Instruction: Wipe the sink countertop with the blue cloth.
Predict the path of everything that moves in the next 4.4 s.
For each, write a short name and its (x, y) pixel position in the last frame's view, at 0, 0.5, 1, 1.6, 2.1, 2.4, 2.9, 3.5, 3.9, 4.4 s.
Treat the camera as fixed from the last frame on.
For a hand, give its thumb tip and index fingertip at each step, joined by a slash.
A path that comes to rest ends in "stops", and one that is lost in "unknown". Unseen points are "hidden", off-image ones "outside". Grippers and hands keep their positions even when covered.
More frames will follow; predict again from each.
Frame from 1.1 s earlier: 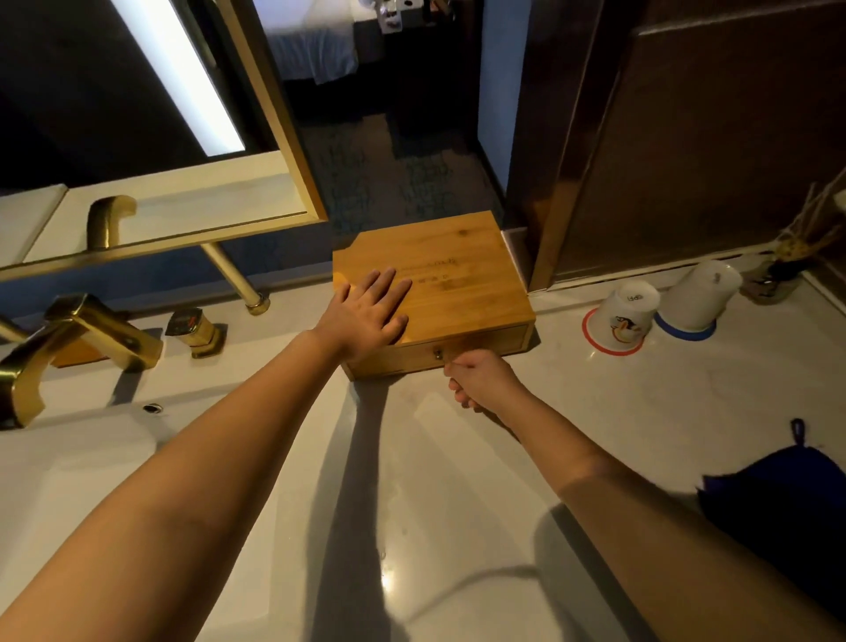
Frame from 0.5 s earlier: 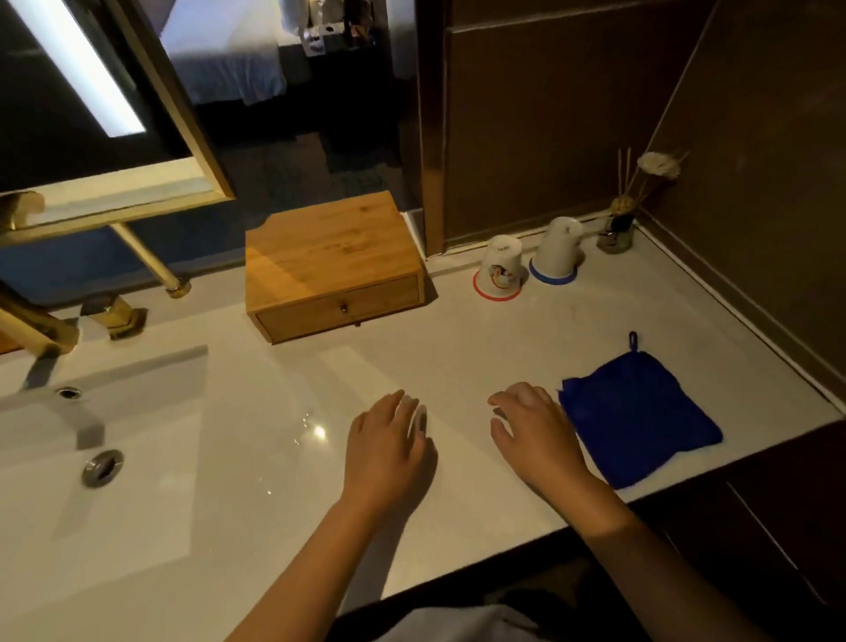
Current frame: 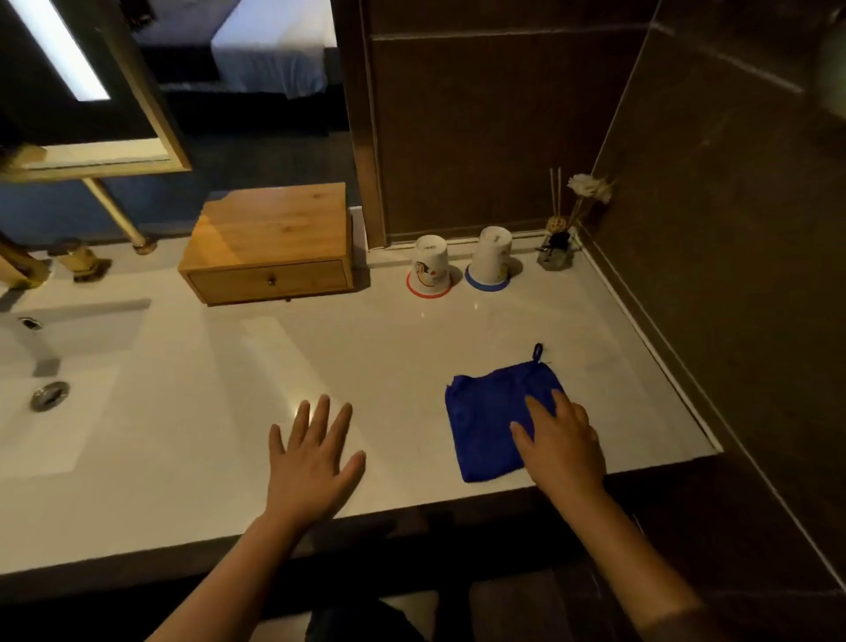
blue cloth: (502, 418) (496, 427) (483, 432) (408, 407) (323, 417) (288, 420) (299, 448) (322, 444) (206, 432) (139, 434)
left hand: (359, 449)/(346, 402) (361, 449)/(345, 400) (362, 448)/(347, 398) (331, 455)/(329, 426) (70, 479)/(71, 439) outside outside outside outside outside
right hand: (514, 418)/(531, 389) (497, 456)/(480, 420) (497, 433)/(482, 426) (427, 403)/(411, 387) (299, 420)/(279, 405) (234, 421)/(215, 404) (217, 504)/(231, 435) (207, 457)/(277, 407) (96, 451)/(137, 404) (41, 437)/(68, 409)

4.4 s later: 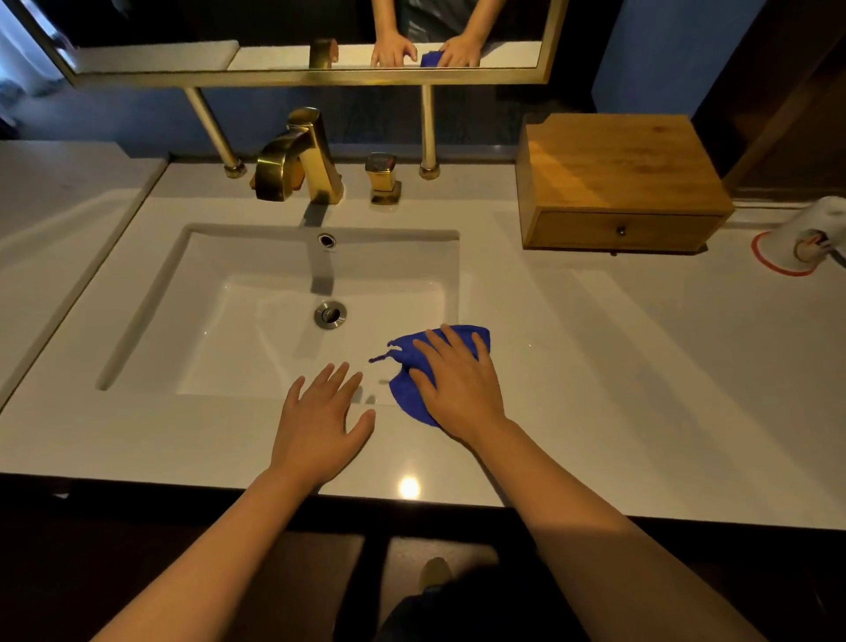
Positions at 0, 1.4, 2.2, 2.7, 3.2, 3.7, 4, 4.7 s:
blue cloth: (436, 371) (515, 336) (470, 307) (448, 386) (452, 400) (432, 358) (447, 307) (764, 328)
left hand: (370, 408)/(359, 370) (369, 408)/(359, 373) (369, 408)/(359, 375) (371, 409)/(357, 373) (370, 408)/(357, 372) (369, 407)/(357, 370) (368, 404)/(354, 359) (612, 392)/(588, 339)
right hand: (417, 368)/(420, 341) (527, 319)/(524, 307) (453, 307)/(449, 288) (423, 391)/(437, 368) (445, 412)/(427, 381) (442, 345)/(432, 339) (464, 309)/(452, 292) (792, 348)/(792, 304)

